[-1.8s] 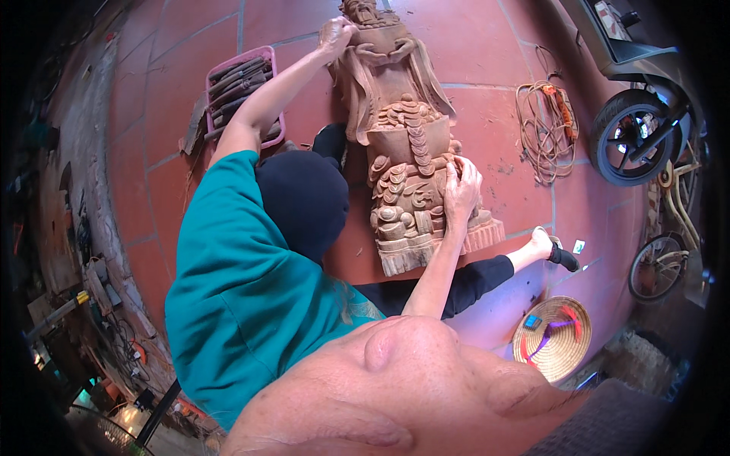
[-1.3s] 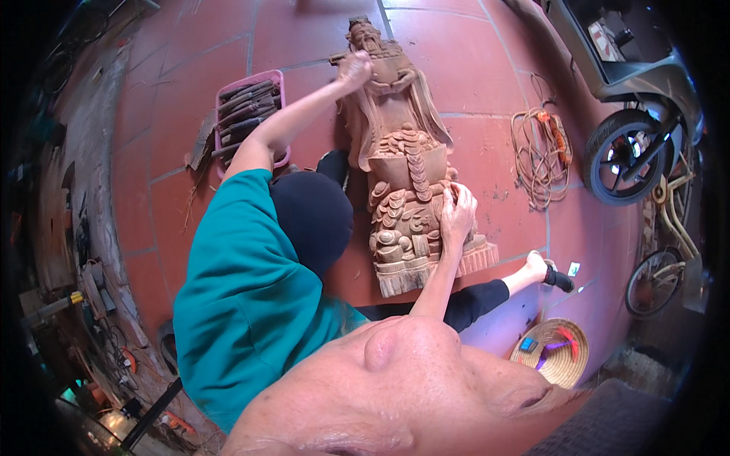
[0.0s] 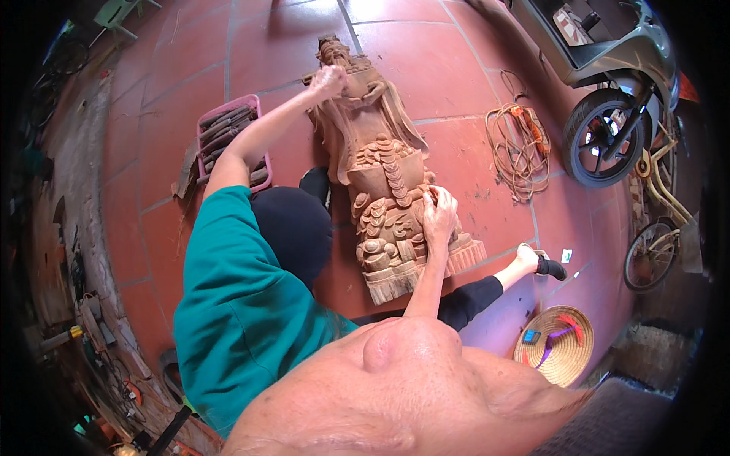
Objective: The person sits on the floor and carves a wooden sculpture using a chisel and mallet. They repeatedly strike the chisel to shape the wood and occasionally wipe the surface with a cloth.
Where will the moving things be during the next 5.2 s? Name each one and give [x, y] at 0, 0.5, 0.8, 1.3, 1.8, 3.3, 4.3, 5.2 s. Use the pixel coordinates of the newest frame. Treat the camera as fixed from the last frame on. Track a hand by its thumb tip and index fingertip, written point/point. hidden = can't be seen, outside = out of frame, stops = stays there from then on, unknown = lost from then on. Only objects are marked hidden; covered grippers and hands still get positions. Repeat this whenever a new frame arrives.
small piece of sandpaper: [342, 74] [340, 72] [343, 72] [341, 72] [344, 76] [351, 74] [352, 74] [366, 82]
left hand: [344, 74]/[341, 75] [345, 71]/[340, 70] [345, 73]/[343, 71] [344, 71]/[342, 68] [347, 79]/[347, 76] [353, 78]/[356, 78] [354, 79]/[353, 78] [366, 89]/[366, 90]

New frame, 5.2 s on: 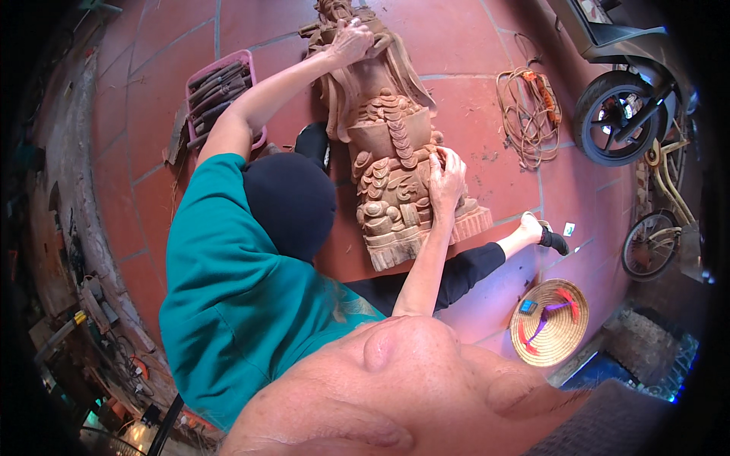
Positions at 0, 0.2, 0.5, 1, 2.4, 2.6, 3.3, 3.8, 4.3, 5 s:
small piece of sandpaper: [368, 34] [369, 30] [366, 36] [378, 36] [378, 31] [381, 37] [383, 31] [378, 33] [368, 36] [355, 33]
left hand: [368, 42]/[368, 43] [369, 38]/[368, 38] [357, 48]/[359, 49] [373, 41]/[372, 38] [372, 37]/[372, 34] [375, 37]/[373, 35] [383, 32]/[381, 31] [377, 41]/[371, 44] [364, 42]/[363, 41] [343, 43]/[345, 40]

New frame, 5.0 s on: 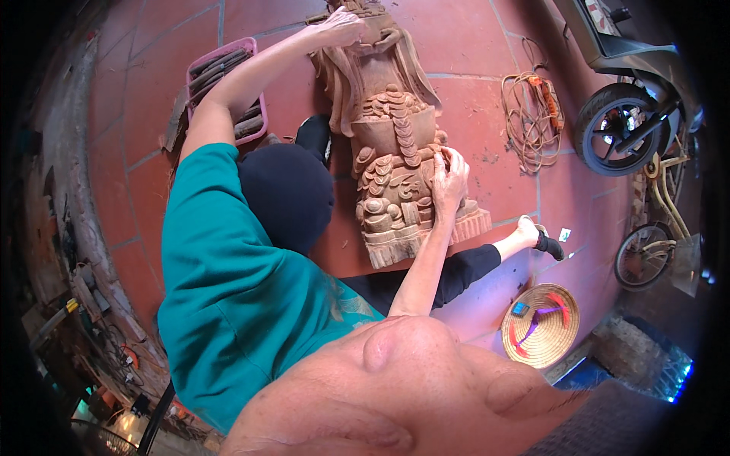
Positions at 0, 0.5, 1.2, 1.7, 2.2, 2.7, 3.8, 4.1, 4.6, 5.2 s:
small piece of sandpaper: [365, 26] [373, 26] [364, 33] [357, 26] [359, 22] [356, 21] [367, 38] [362, 27] [361, 27] [335, 26]
left hand: [351, 35]/[354, 32] [364, 34]/[366, 31] [363, 39]/[363, 35] [357, 31]/[357, 27] [355, 31]/[359, 30] [349, 28]/[353, 24] [356, 38]/[359, 38] [357, 32]/[359, 33] [360, 29]/[360, 29] [342, 31]/[338, 28]

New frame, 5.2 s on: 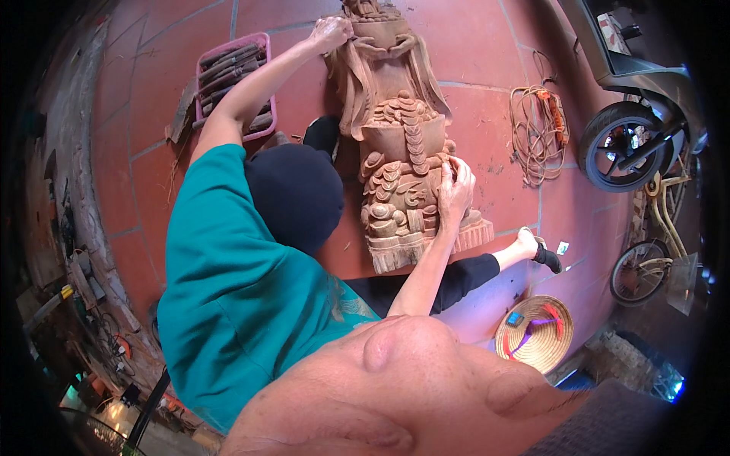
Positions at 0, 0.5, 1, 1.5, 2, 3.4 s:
small piece of sandpaper: [348, 28] [350, 31] [354, 30] [355, 29] [353, 21] [365, 29]

